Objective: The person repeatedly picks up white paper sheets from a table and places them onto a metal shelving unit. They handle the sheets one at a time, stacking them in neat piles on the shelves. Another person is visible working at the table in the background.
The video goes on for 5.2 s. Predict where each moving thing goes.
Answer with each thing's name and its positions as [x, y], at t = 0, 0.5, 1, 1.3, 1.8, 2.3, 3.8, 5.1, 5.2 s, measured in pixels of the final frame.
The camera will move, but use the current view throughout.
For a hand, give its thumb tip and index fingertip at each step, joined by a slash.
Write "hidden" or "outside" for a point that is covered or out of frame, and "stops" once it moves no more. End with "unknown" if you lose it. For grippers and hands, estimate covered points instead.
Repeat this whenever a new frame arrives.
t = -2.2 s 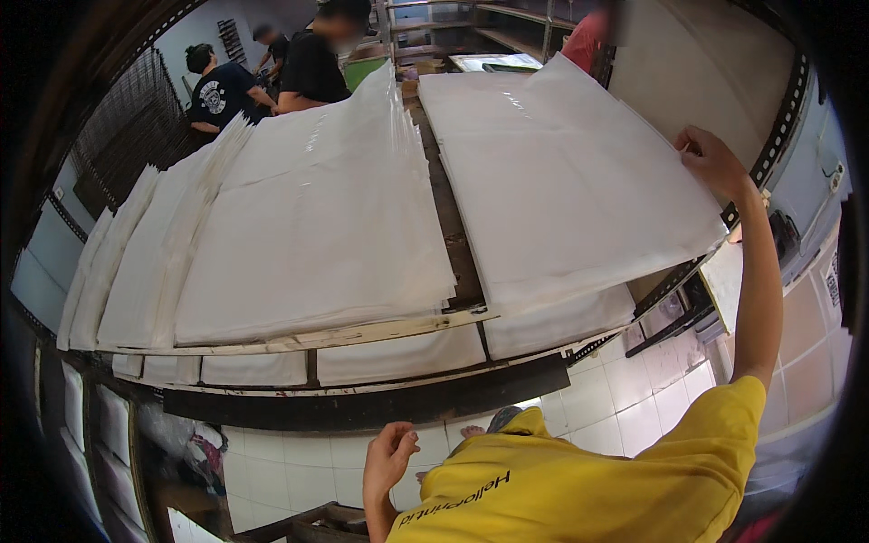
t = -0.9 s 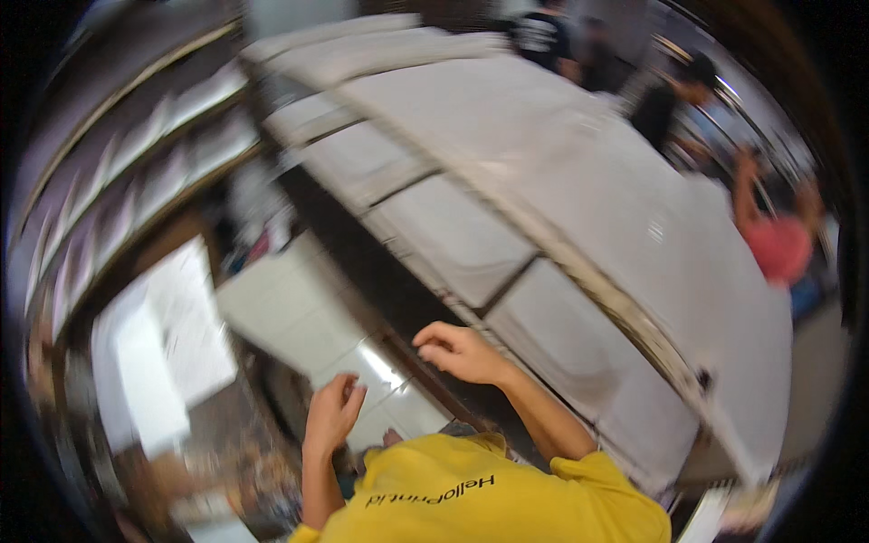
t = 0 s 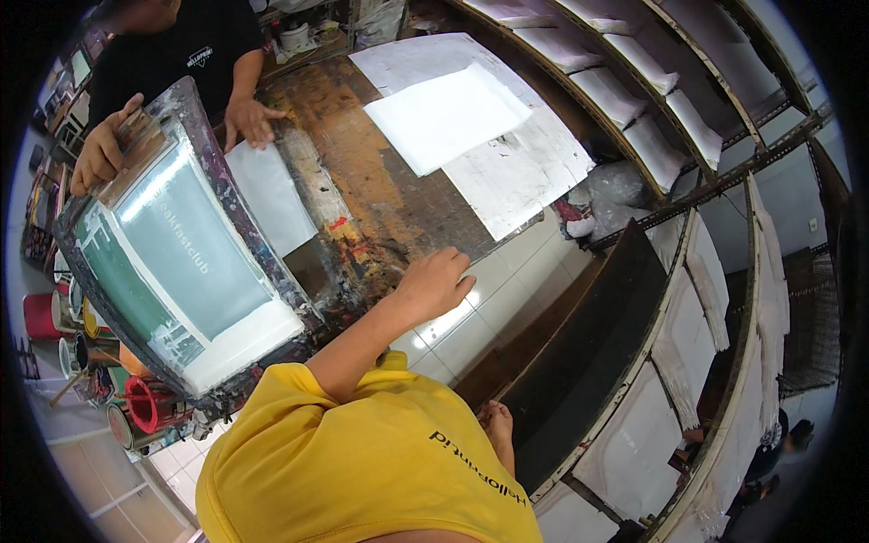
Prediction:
translucent white printed sheet: [272, 194] [340, 192] [404, 206] [528, 322] [524, 461] outside outside hidden hidden
translucent white printed sheet: hidden hidden hidden hidden hidden hidden [293, 233] [335, 219] [336, 216]
left hand: [469, 279]/[460, 269] [425, 216]/[412, 200] [447, 253]/[446, 245] [513, 381]/[510, 376] [500, 458]/[501, 450] [409, 461]/[406, 455] [390, 452]/[387, 441] [423, 246]/[408, 238] [422, 243]/[406, 235]
right hand: [490, 402]/[488, 402] [481, 422]/[479, 421] [482, 392]/[482, 387] [513, 397]/[526, 382] [533, 467]/[538, 463] outside outside [502, 447]/[503, 440] [493, 444]/[495, 437]

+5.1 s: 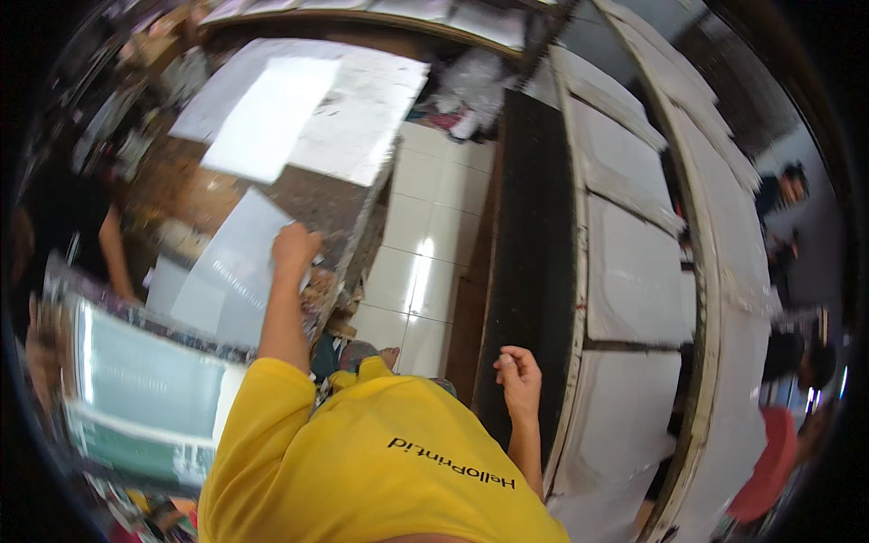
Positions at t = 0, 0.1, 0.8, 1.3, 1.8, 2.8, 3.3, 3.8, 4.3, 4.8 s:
translucent white printed sheet: [234, 269] [232, 266] [478, 321] [610, 447] [542, 524] [563, 528] [608, 523] hidden hidden hidden
translucent white printed sheet: hidden hidden hidden hidden hidden hidden [255, 266] [263, 230] [280, 212] [488, 259]
left hand: [316, 235]/[302, 238] [313, 234]/[299, 237] [470, 386]/[463, 381] outside unknown
right hand: [503, 358]/[501, 351] [494, 360]/[492, 353] [484, 361]/[481, 346] [615, 447]/[621, 438] outside outside [546, 414]/[547, 404] [497, 356]/[496, 348] [490, 343]/[490, 335] [493, 297]/[494, 294]

